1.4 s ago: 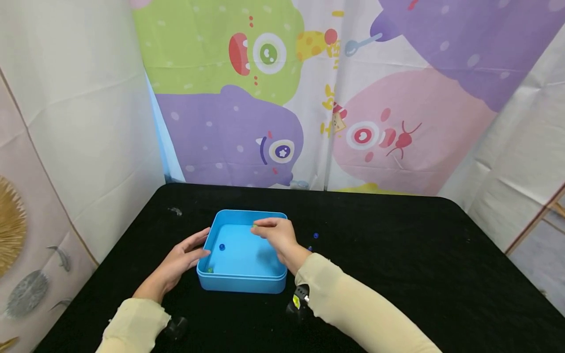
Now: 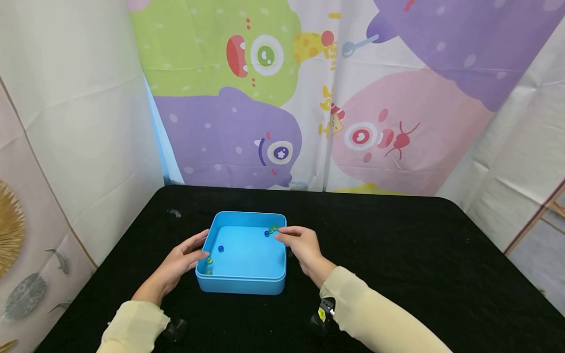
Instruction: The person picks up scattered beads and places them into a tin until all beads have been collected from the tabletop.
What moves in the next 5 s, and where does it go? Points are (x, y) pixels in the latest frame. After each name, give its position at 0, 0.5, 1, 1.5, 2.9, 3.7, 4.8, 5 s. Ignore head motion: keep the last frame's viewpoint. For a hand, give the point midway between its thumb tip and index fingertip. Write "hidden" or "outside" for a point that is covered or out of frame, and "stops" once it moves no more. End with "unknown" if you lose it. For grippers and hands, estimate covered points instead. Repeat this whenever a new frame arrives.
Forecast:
dark blue glass bead: hidden hidden hidden hidden (314, 235) (314, 234) (297, 232) (290, 230)
right hand: (276, 229) (287, 231) (297, 228) (307, 225) (309, 234) (310, 234) (294, 229) (288, 227)

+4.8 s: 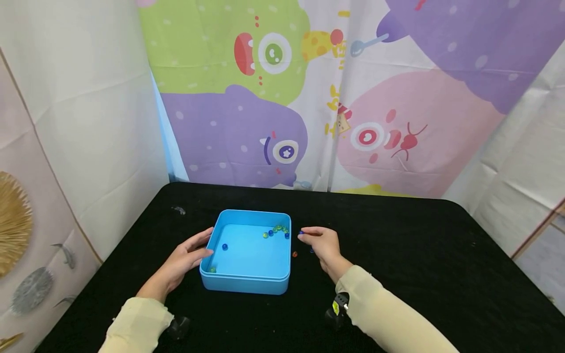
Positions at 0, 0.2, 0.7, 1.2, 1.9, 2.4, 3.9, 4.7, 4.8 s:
dark blue glass bead: (302, 232) (296, 229) (279, 227) (264, 226) (240, 247) stops
right hand: (298, 229) (292, 226) (275, 224) (261, 223) (263, 221) (274, 225) (308, 245) stops

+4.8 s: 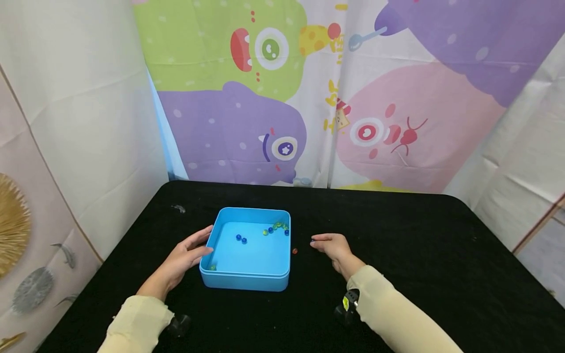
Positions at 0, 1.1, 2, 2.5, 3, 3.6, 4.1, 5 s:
blue glass bead: (313, 241) (298, 228) (267, 224) (254, 225) (223, 250) stops
right hand: (309, 238) (295, 225) (266, 221) (254, 221) (260, 220) (275, 223) (289, 229) (292, 245)

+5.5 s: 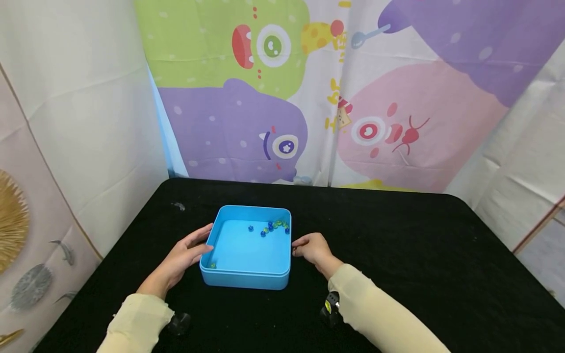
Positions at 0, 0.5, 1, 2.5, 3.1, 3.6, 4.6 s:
red glass bead: (295, 248) (296, 244) (295, 232) (259, 222) (237, 243) stops
right hand: (291, 246) (292, 242) (291, 229) (257, 220) (259, 217) (268, 220) (297, 231)

